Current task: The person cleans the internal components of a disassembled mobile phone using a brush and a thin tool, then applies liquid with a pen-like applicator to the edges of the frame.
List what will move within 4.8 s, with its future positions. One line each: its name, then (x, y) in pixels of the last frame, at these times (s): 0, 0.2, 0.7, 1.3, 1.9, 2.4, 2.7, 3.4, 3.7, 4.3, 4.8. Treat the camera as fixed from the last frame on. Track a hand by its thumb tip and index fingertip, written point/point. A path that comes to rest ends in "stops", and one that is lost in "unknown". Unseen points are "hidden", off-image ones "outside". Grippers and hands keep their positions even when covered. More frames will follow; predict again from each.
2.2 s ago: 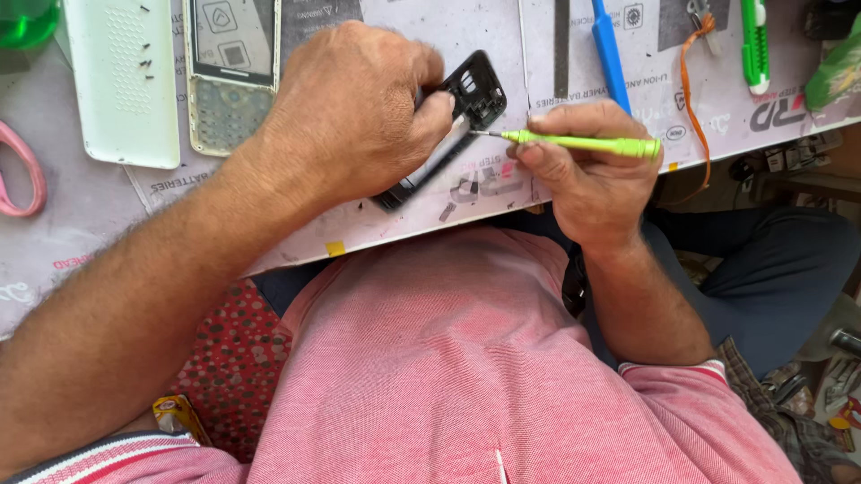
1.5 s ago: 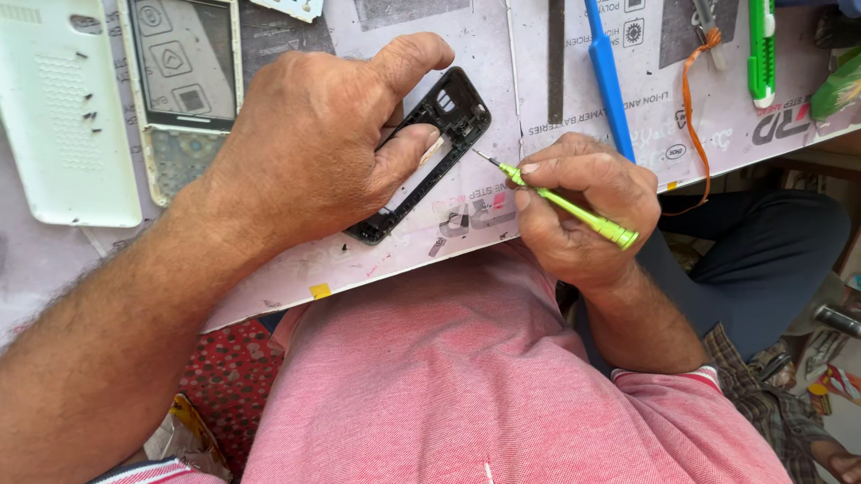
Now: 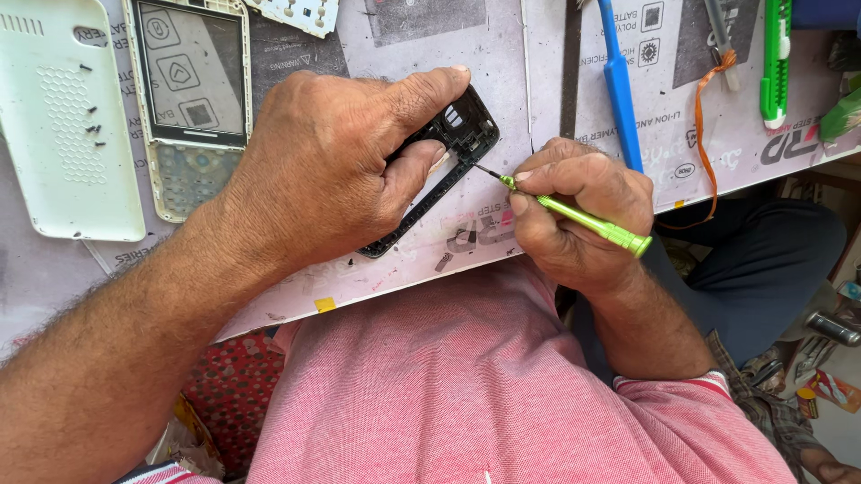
black phone frame: (428, 169) (427, 170) (423, 169) (428, 160) (424, 161) (421, 158) (420, 157) (422, 153) (425, 155) (434, 135) (437, 142)
lime green screwdriver: (572, 212) (574, 212) (577, 205) (587, 203) (584, 196) (579, 194) (575, 194) (550, 230) (544, 234) (475, 281) (521, 267)
left hand: (433, 149)/(460, 79) (433, 149)/(460, 79) (435, 150)/(461, 76) (447, 152)/(474, 74) (441, 147)/(463, 72) (438, 142)/(461, 70) (436, 141)/(462, 68) (437, 137)/(457, 70) (424, 137)/(450, 74) (443, 121)/(438, 83) (440, 111)/(435, 96)
right hand: (519, 184)/(533, 180) (519, 188)/(536, 180) (518, 182)/(538, 176) (529, 176)/(549, 169) (529, 171)/(547, 164) (522, 173)/(543, 166) (520, 173)/(540, 165) (501, 195)/(520, 190) (491, 208)/(509, 200) (423, 260)/(433, 254) (480, 246)/(493, 232)

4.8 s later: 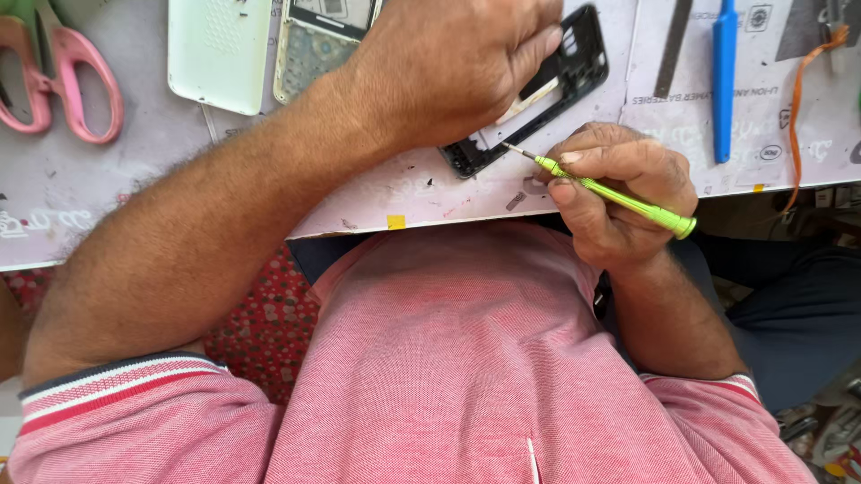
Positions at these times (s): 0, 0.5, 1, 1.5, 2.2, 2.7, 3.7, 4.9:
black phone frame: (525, 94) (491, 90) (491, 90) (491, 90) (499, 90) (465, 196) (461, 123) (478, 109)
lime green screwdriver: (605, 192) (810, 22) outside (805, 31) stops
blue toothbrush: (725, 54) (725, 54) (725, 54) (556, 133) (681, 39) (647, 119) (580, 139) (594, 102)
left hand: (550, 45)/(544, 36) (485, 142)/(491, 75) (442, 182)/(432, 41) (440, 168)/(373, 17) (459, 192)/(312, 1) (488, 175)/(515, 144) (467, 171)/(460, 47) (487, 153)/(493, 40)
right hand: (563, 177)/(580, 162) (731, 73)/(793, 40) (781, 49)/(814, 28) (595, 177)/(581, 133) (606, 56)/(625, 24) (632, 128)/(669, 61) (579, 167)/(546, 104) (613, 166)/(594, 112)

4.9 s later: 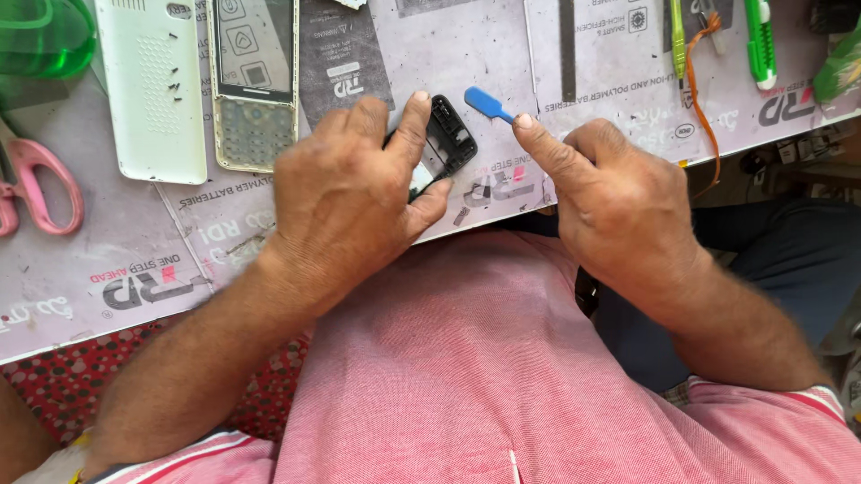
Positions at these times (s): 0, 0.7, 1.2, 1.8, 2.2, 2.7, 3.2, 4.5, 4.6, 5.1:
black phone frame: (428, 153) (410, 135) (422, 142) (416, 135) (417, 136) (420, 128) (421, 123) (406, 125) stops
blue toothbrush: (525, 126) (538, 127) (535, 156) (535, 134) (535, 150) (518, 152) (535, 134) (484, 179) (481, 117) (502, 118)
left hand: (442, 189)/(421, 97) (419, 185)/(447, 90) (421, 185)/(450, 94) (416, 188)/(448, 94) (422, 182)/(451, 89) (423, 178)/(449, 84) (426, 177)/(457, 71) (402, 186)/(348, 122) (404, 189)/(350, 123) (415, 209)/(319, 113)
right hand: (560, 176)/(524, 135) (553, 160)/(501, 140) (546, 157)/(502, 136) (548, 172)/(502, 150) (549, 156)/(503, 139) (539, 176)/(487, 156) (549, 153)/(507, 129) (516, 180)/(470, 154) (519, 157)/(479, 130) (541, 162)/(524, 134)

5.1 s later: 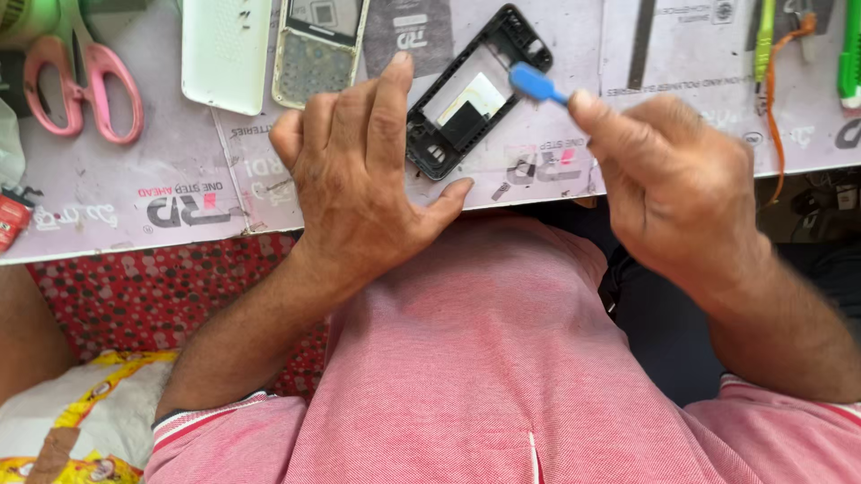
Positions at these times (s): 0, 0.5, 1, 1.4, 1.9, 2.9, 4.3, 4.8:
black phone frame: (474, 93) (465, 99) (466, 93) (471, 99) (463, 103) (483, 113) (407, 98) (412, 96)
blue toothbrush: (565, 100) (507, 187) (514, 169) (499, 170) (491, 170) (632, 94) stops
left hand: (462, 182)/(392, 66) (448, 187)/(380, 98) (446, 182)/(381, 110) (454, 182)/(387, 108) (451, 185)/(383, 115) (480, 103)/(470, 95) (369, 50)/(456, 51) (374, 47)/(458, 56)
right hand: (597, 148)/(587, 114) (530, 212)/(476, 177) (531, 192)/(493, 159) (520, 193)/(476, 161) (538, 191)/(493, 156) (636, 124)/(642, 89) (614, 117)/(631, 75) (611, 108)/(631, 75)

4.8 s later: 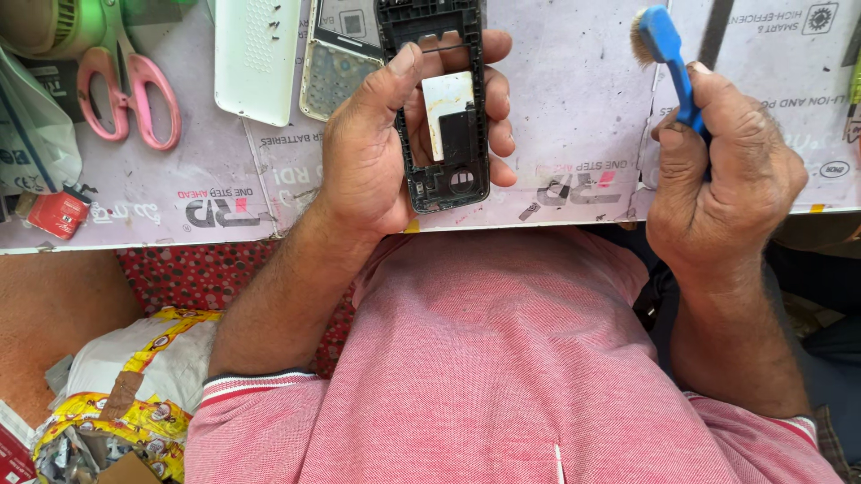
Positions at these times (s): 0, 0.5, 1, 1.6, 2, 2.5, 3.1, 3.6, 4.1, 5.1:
black phone frame: (437, 100) (426, 98) (433, 98) (436, 101) (431, 101) (471, 117) (478, 133) (482, 125) (462, 98) (514, 116)
blue toothbrush: (687, 105) (679, 111) (686, 108) (540, 209) (514, 216) (534, 165) (533, 164) (592, 74) outside (701, 7)
left hand: (396, 49)/(492, 54) (393, 45)/(480, 50) (389, 48)/(489, 52) (352, 46)/(499, 55) (345, 41)/(499, 46) (312, 53)/(525, 53) (324, 40)/(551, 27) (331, 34)/(554, 7) (440, 29)/(526, 45) (514, 87)/(558, 97)
right hand: (665, 119)/(694, 83) (660, 120)/(688, 88) (667, 128)/(693, 85) (559, 228)/(536, 209) (526, 235)/(478, 212) (537, 197)/(486, 176) (564, 169)/(484, 144) (625, 116)/(565, 75) (717, 11)/outside outside

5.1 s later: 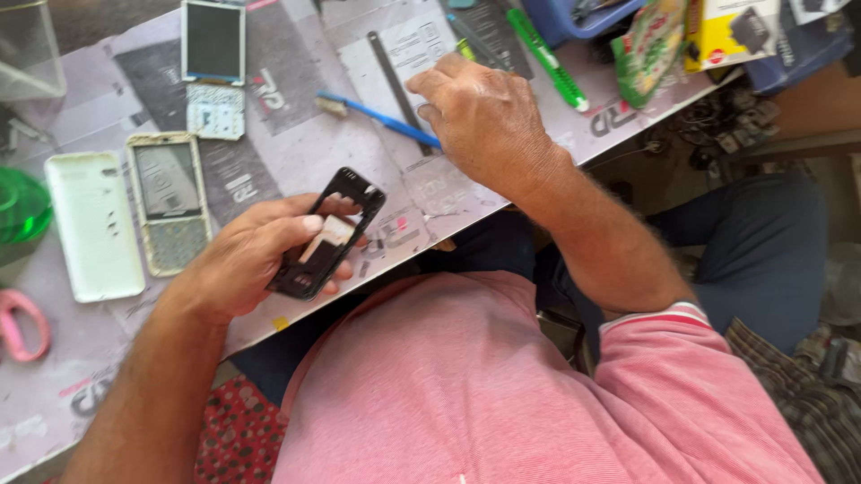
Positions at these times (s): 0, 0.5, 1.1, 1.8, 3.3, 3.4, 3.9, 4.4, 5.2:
black phone frame: (327, 234) (332, 245) (340, 238) (349, 232) (345, 249) stops
green utility knife: (546, 59) (546, 59) (519, 41) (418, 204) (389, 217) (388, 217) (386, 218) (391, 219) (397, 216)
left hand: (311, 218)/(354, 210) (328, 241)/(363, 217) (329, 243)/(364, 214) (359, 255)/(326, 201) (347, 294)/(327, 226) stops
right hand: (428, 106)/(422, 81) (498, 73)/(495, 52) (558, 48)/(558, 45) (447, 168)/(423, 135) (384, 219)/(379, 202) (383, 224)/(378, 203) (388, 217)/(375, 202) (390, 218)/(379, 202) (392, 219)/(382, 205)

